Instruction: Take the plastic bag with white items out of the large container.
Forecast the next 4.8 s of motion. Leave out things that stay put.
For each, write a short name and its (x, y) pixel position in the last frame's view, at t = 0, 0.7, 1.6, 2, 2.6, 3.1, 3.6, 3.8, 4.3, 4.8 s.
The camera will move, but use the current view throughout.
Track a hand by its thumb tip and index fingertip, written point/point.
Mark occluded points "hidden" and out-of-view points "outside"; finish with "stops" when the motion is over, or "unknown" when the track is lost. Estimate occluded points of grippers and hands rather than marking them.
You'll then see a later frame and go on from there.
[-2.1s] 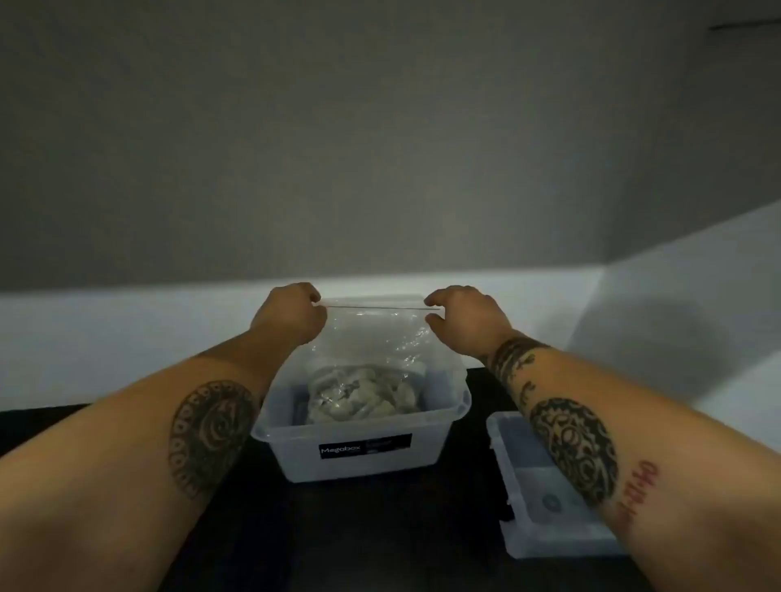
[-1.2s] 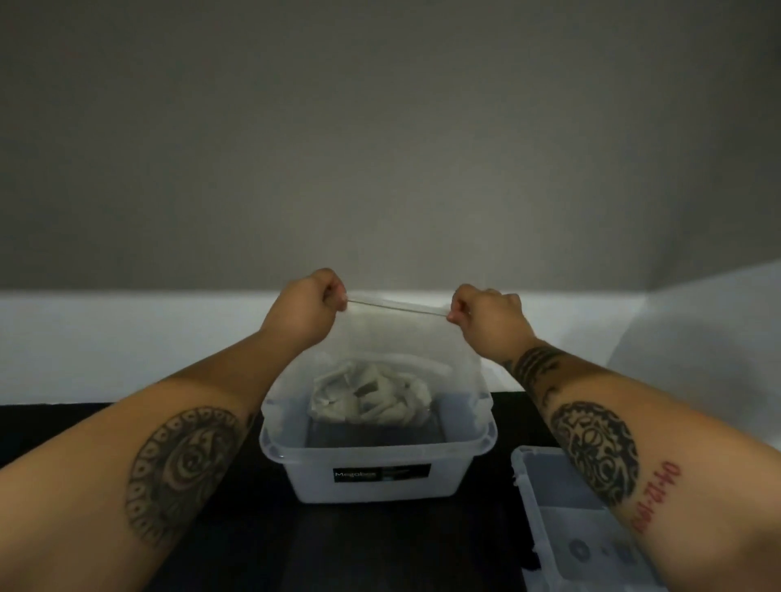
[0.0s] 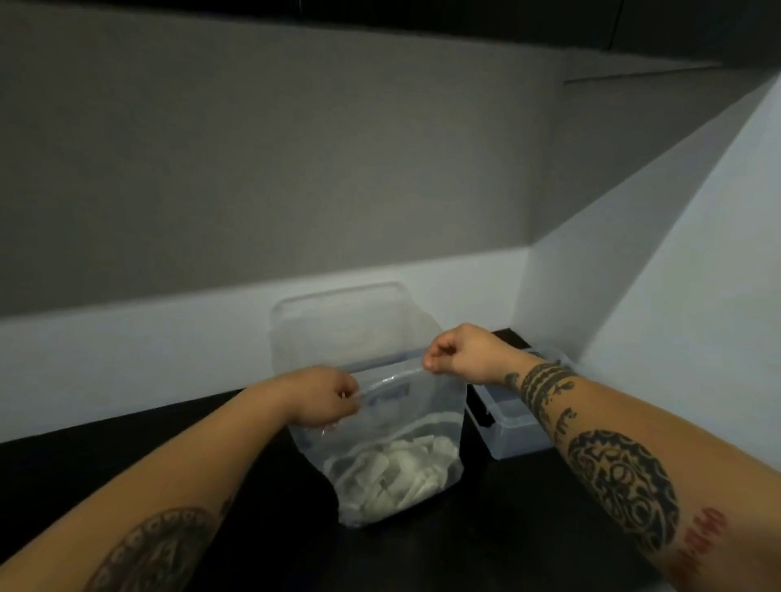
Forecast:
clear zip bag of white sachets: (390, 452) (408, 463) (406, 464) (400, 466) (409, 465) (409, 459) (411, 463) (411, 463) (403, 459) (397, 466)
left hand: (359, 401)/(342, 413) (414, 392)/(426, 387) (417, 360)/(419, 370) (417, 378)/(423, 388) (417, 366)/(417, 380) (410, 364)/(420, 378) (425, 363)/(431, 377) (441, 380)/(428, 387) (388, 380)/(399, 382) (427, 384)/(415, 382)
right hand: (427, 366)/(427, 368) (420, 366)/(416, 380) (419, 373)/(419, 364) (425, 378)/(425, 374) (429, 369)/(423, 375) (437, 375)/(430, 382) (429, 379)/(428, 388) (433, 377)/(429, 377) (441, 388)/(435, 393) (418, 394)/(420, 400)

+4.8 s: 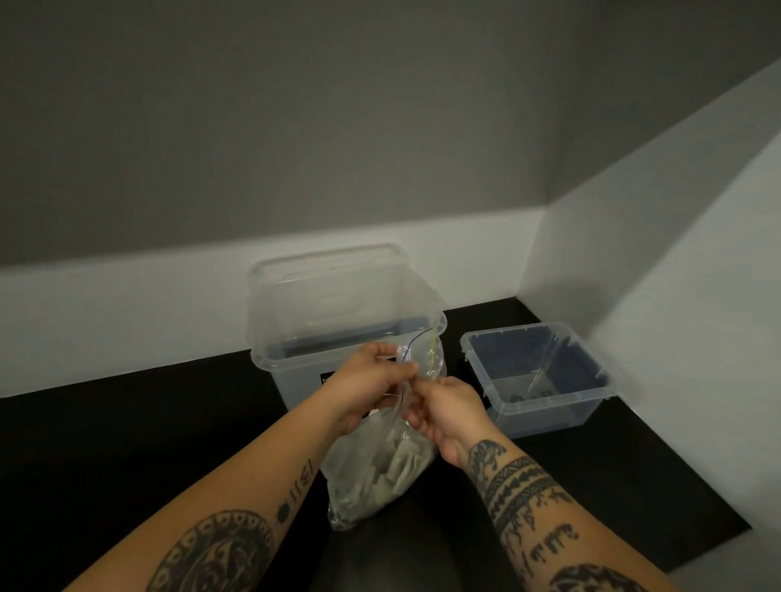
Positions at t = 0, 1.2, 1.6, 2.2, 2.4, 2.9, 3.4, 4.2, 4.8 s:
clear zip bag of white sachets: (378, 458) (363, 456) (366, 447) (374, 450) (370, 459) (365, 465) (370, 460) (376, 439) (368, 443)
left hand: (417, 367)/(404, 363) (387, 385)/(372, 391) (342, 374)/(349, 377) (351, 368)/(350, 376) (340, 376)/(339, 378) (331, 380)/(334, 382) (349, 399)/(343, 394) (321, 409)/(332, 395) (317, 414)/(326, 424)
right hand: (406, 378)/(408, 384) (383, 381)/(379, 381) (387, 405)/(390, 395) (372, 401)/(432, 375) (415, 396)/(408, 398) (401, 416)/(424, 399) (403, 389)/(389, 381) (413, 386)/(406, 403) (377, 377)/(373, 403)

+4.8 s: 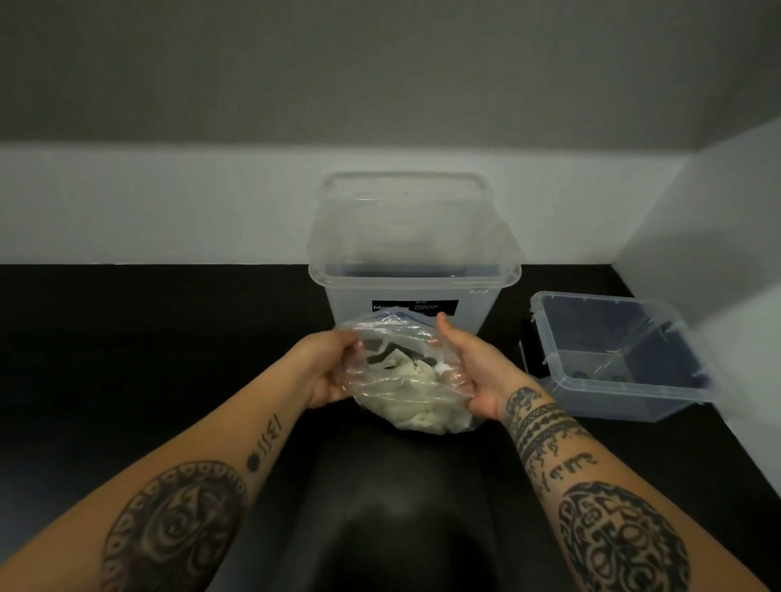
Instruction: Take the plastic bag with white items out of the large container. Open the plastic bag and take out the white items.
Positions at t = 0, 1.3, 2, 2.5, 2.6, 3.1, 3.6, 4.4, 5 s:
clear zip bag of white sachets: (406, 378) (417, 385) (416, 385) (406, 387) (407, 387) (421, 394) stops
small bunch of white sachets: hidden hidden hidden hidden hidden (427, 342) (384, 322) (391, 338) (396, 319)
left hand: (361, 338)/(368, 349) (397, 362)/(415, 342) (398, 398)/(398, 342) (375, 345)/(396, 340) (376, 344)/(397, 338) (417, 305)/(432, 321) (395, 327)/(403, 310) (397, 308)/(414, 317) (398, 304)/(404, 293)
right hand: (428, 314)/(419, 341) (436, 428)/(427, 398) (456, 379)/(445, 373) (410, 375)/(404, 370) (416, 372)/(407, 365) (436, 342)/(427, 336) (423, 320)/(419, 316) (418, 337)/(415, 325) (414, 314)/(414, 333)

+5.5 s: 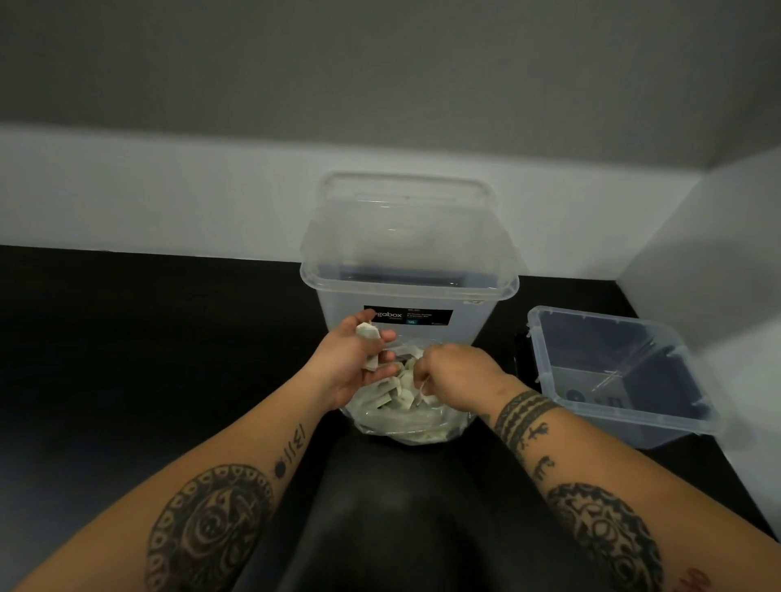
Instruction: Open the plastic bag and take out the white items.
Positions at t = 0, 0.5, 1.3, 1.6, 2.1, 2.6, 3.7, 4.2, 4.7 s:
small bunch of white sachets: (369, 344) (389, 374) (374, 353) (376, 348) (368, 350) (364, 346) (461, 335) (534, 316) (550, 296)
white sachet: hidden hidden hidden hidden hidden (410, 367) (491, 318) (595, 285) (620, 324)
left hand: (387, 342)/(378, 315) (395, 314)/(422, 340) (385, 339)/(393, 329) (380, 307)/(402, 324) (375, 334)/(384, 322) (369, 331)/(376, 315) (488, 316)/(489, 310) (563, 288)/(553, 285) (584, 304)/(575, 301)
right hand: (427, 386)/(417, 383) (390, 348)/(396, 337) (432, 379)/(430, 381) (403, 326)/(405, 323) (415, 370)/(419, 379) (416, 356)/(419, 355) (506, 314)/(499, 311) (583, 301)/(575, 300) (589, 302)/(593, 297)

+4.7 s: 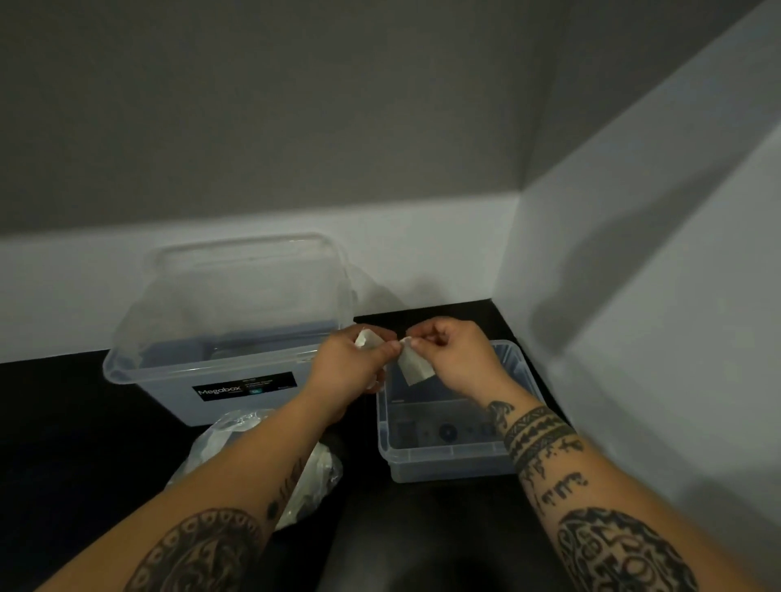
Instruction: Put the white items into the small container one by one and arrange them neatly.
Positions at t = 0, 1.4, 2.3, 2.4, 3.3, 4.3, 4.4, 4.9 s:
small bunch of white sachets: (367, 342) (360, 375) (360, 375) (359, 374) (381, 390) (350, 371) (346, 378) (348, 386)
white sachet: (415, 363) (398, 421) (392, 413) stops
white sachet: hidden hidden hidden hidden (406, 357) (410, 402) (404, 415) (393, 418)
left hand: (400, 343)/(395, 341) (381, 373)/(372, 356) (378, 374)/(370, 358) (379, 376)/(371, 360) (407, 360)/(400, 366) (375, 362)/(375, 362) (375, 370)/(369, 372) (376, 381)/(367, 379)
right hand: (408, 339)/(408, 335) (402, 408)/(399, 409) (399, 400)/(409, 395) (404, 395)/(406, 391) (414, 360)/(416, 358) (408, 389)/(408, 387) (402, 404)/(404, 402) (398, 410)/(399, 409)

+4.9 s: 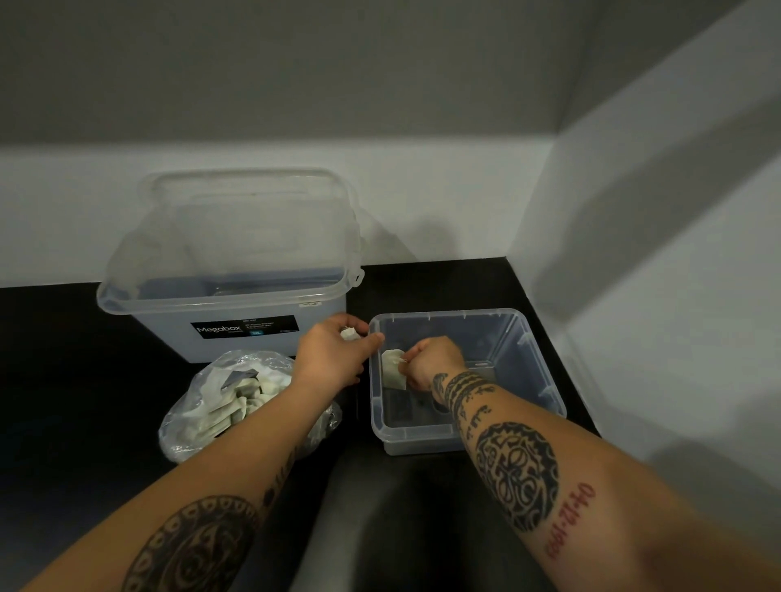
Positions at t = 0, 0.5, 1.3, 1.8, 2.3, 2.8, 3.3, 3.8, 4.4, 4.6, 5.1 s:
small bunch of white sachets: (350, 334) (352, 333) (391, 326) (375, 314) (378, 315) (356, 328) (355, 329) (364, 324) (382, 319) (376, 321) (354, 319)
white sachet: hidden hidden hidden (411, 321) (418, 326) (399, 377) (393, 376) (396, 383) stops
white sachet: hidden hidden hidden hidden hidden hidden hidden hidden (416, 322) (415, 330) (412, 339)
left hand: (380, 331)/(370, 329) (381, 330)/(370, 328) (401, 309)/(399, 298) (403, 306)/(404, 302) (403, 306)/(408, 302) (381, 323)/(371, 319) (381, 323)/(371, 317) (361, 325)/(364, 300) (412, 320)/(407, 310) (404, 314)/(403, 309) (374, 307)/(378, 305)
right hand: (400, 363)/(401, 362) (393, 366)/(413, 363) (415, 299)/(410, 300) (417, 315)/(418, 306) (414, 318)/(411, 312) (406, 376)/(402, 370) (394, 379)/(412, 376) (429, 359)/(436, 359) (412, 314)/(420, 305) (406, 315)/(413, 310) (418, 326)/(416, 326)

